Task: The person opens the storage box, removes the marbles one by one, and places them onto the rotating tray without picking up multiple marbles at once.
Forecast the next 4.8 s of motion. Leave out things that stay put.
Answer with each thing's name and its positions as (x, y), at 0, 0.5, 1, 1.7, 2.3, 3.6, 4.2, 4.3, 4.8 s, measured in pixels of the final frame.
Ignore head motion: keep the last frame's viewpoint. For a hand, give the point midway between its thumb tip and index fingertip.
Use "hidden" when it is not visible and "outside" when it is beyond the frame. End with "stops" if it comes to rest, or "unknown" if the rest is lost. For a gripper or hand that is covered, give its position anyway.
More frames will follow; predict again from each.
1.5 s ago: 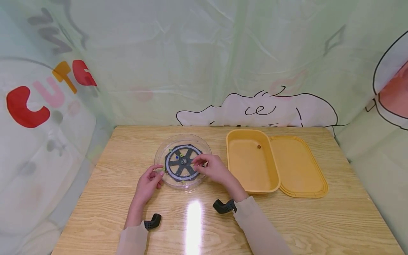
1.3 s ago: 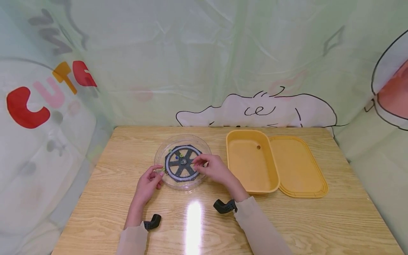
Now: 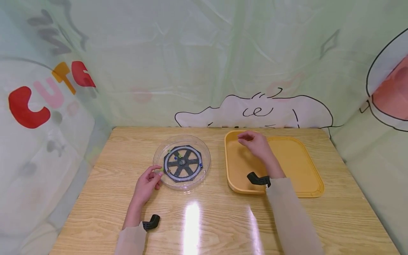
small dark glass marble: hidden hidden (243, 151) (237, 155) (232, 159) hidden (232, 151) stops
right hand: (248, 139) (251, 140) (248, 142) (240, 160) (241, 160) (238, 159) (242, 153) (242, 153) (238, 151)

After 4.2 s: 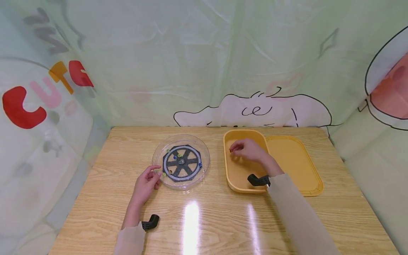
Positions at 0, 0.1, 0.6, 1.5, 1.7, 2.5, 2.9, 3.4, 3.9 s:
small dark glass marble: (231, 151) (232, 151) (230, 149) (208, 157) (203, 159) (193, 166) (174, 182) stops
right hand: (241, 153) (241, 152) (237, 150) (214, 158) (209, 161) (199, 168) stops

